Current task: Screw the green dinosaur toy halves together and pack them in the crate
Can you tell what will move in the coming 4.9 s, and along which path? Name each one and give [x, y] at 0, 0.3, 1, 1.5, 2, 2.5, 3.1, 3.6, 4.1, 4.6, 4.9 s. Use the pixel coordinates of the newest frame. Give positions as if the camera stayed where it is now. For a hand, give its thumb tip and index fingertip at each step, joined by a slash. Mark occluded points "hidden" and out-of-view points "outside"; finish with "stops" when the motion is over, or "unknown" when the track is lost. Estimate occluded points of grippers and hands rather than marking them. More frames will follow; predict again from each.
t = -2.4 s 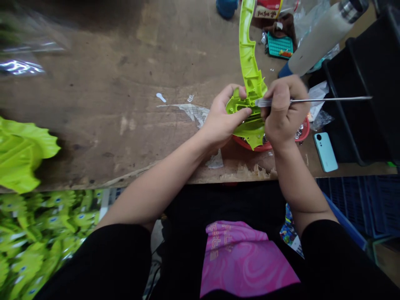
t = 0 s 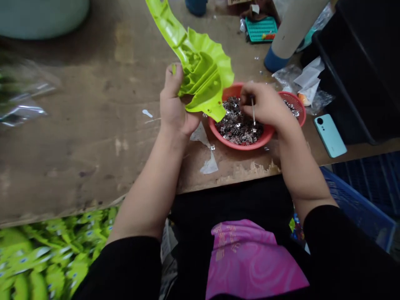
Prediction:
green dinosaur toy half: hidden [197, 70] [220, 86] [231, 97] [232, 101] [229, 96] [228, 95] [226, 92] [228, 92] [232, 98] [235, 102]
clear-handled screwdriver: [252, 104] [241, 117] [273, 92] [276, 96] [268, 103] [268, 102] [259, 112] [281, 107] [294, 104] [306, 96] [279, 91]
small metal contact clip: hidden hidden hidden hidden hidden hidden hidden hidden hidden [272, 99] [239, 102]
right hand: [246, 112]/[244, 106] [243, 123]/[239, 120] [247, 90]/[261, 99] [242, 98]/[269, 98] [233, 99]/[261, 105] [233, 106]/[258, 106] [233, 109]/[233, 112] [286, 101]/[284, 99] [285, 109]/[277, 105] [273, 100]/[279, 98] [228, 106]/[250, 94]

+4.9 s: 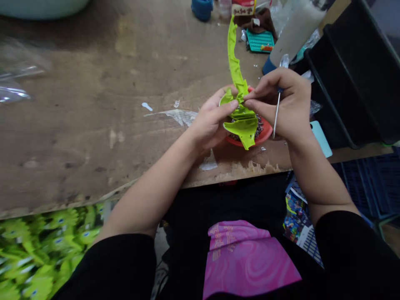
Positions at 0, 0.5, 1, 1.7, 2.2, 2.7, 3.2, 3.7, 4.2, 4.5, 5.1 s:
green dinosaur toy half: [239, 100] [241, 112] [241, 108] [245, 112] [246, 128] [245, 129] [246, 104] [232, 92] [238, 93] [238, 94] [246, 96]
clear-handled screwdriver: [279, 93] [270, 100] [269, 97] [270, 97] [262, 100] [262, 100] [286, 89] [254, 96] [257, 108] [256, 110] [263, 110]
left hand: [242, 104]/[237, 95] [243, 95]/[242, 94] [245, 91]/[246, 95] [233, 88]/[251, 95] [241, 133]/[250, 114] [239, 133]/[246, 116] [238, 122]/[243, 99] [233, 102]/[225, 90] [245, 105]/[227, 98] [243, 101]/[228, 98] [246, 119]/[239, 99]
right hand: [234, 103]/[253, 95] [237, 102]/[236, 99] [236, 96]/[234, 100] [239, 102]/[239, 108] [236, 110]/[233, 117] [235, 114]/[236, 121] [272, 85]/[253, 41] [245, 99]/[241, 99] [250, 111]/[249, 111] [244, 113]/[260, 110] [249, 117]/[265, 112]

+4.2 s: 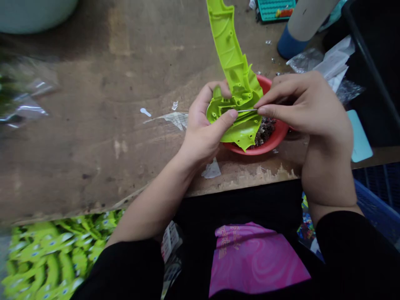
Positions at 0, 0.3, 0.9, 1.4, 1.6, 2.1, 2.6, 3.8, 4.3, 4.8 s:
green dinosaur toy half: [238, 92] [237, 94] [248, 95] [254, 95] [242, 96] [233, 93] [237, 89] [200, 72] [223, 88] [231, 93]
clear-handled screwdriver: [266, 107] [265, 110] [274, 114] [272, 117] [394, 104] [278, 94] [278, 109] [249, 99] [278, 84] [281, 87]
left hand: [246, 109]/[226, 99] [243, 105]/[227, 99] [248, 131]/[241, 97] [259, 124]/[239, 110] [247, 120]/[227, 100] [241, 115]/[228, 99] [247, 115]/[229, 109] [198, 88]/[183, 73] [216, 94]/[206, 83] [227, 103]/[218, 94]
right hand: [257, 112]/[256, 111] [249, 115]/[271, 110] [253, 123]/[277, 115] [249, 124]/[279, 119] unknown

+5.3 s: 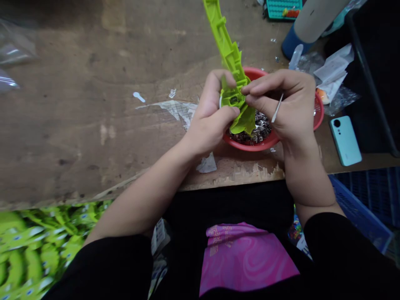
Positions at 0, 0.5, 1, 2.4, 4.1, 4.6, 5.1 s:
green dinosaur toy half: [236, 83] [232, 72] [236, 72] [239, 74] [234, 71] [275, 125] hidden
clear-handled screwdriver: [286, 88] [274, 94] [268, 96] [285, 88] [321, 69] hidden hidden
small metal contact clip: [244, 95] [240, 98] [241, 102] [246, 96] [278, 63] hidden hidden
left hand: [239, 112]/[233, 89] [238, 126]/[233, 92] [239, 118]/[238, 95] [235, 105]/[243, 80] [226, 98]/[218, 66] [250, 102]/[262, 106] unknown
right hand: [242, 95]/[248, 93] [234, 97]/[234, 90] [228, 106]/[239, 108] [247, 98]/[242, 96] [279, 70]/[274, 68] [280, 93]/[279, 73] unknown

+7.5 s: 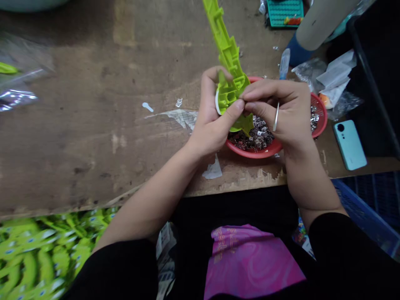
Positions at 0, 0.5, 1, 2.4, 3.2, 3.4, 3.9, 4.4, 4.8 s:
green dinosaur toy half: [230, 79] [236, 90] [242, 79] [245, 94] [242, 114] [243, 116] [244, 133] [244, 139] [246, 118]
clear-handled screwdriver: [280, 93] [283, 93] [283, 94] [318, 109] [294, 75] [305, 76] [294, 80] [282, 84] [320, 75]
left hand: [242, 108]/[229, 80] [256, 106]/[234, 85] [256, 119]/[242, 96] [240, 101]/[237, 69] [244, 119]/[247, 95] [241, 123]/[252, 93] [238, 128]/[250, 113] [239, 128]/[243, 117] [237, 118]/[250, 93]
right hand: [239, 104]/[243, 100] [241, 111]/[242, 101] [238, 101]/[248, 100] [303, 109]/[295, 109] [247, 92]/[252, 92] [259, 75]/[273, 80] [243, 106]/[243, 109] [239, 111]/[238, 116] [231, 120]/[233, 91]

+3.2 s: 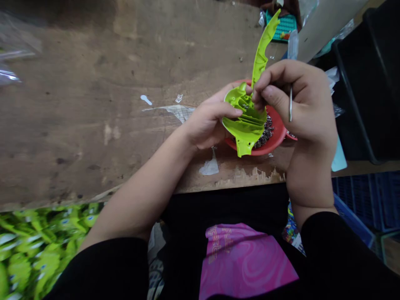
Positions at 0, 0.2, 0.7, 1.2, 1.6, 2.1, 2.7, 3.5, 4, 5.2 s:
green dinosaur toy half: [247, 108] [248, 111] [246, 126] [246, 132] [250, 109] [243, 89] [247, 90] [245, 90] [239, 81] [242, 85]
clear-handled screwdriver: [292, 79] [300, 81] [290, 85] [280, 88] [311, 83] [280, 98] [255, 110] [259, 105] [245, 108] [258, 107]
left hand: [245, 117]/[248, 96] [242, 120]/[253, 94] [238, 125]/[249, 113] [240, 125]/[243, 116] [238, 116]/[251, 94] [243, 105]/[233, 82] [253, 104]/[237, 96] [246, 102]/[230, 91] [239, 98]/[226, 93] [239, 96]/[221, 88]
right hand: [252, 91]/[255, 92] [262, 77]/[273, 83] [245, 105]/[244, 108] [241, 109]/[238, 114] [233, 116]/[235, 92] [260, 94]/[259, 91] [242, 111]/[248, 116] [245, 110]/[266, 108] [229, 105]/[229, 108] [249, 109]/[257, 109]

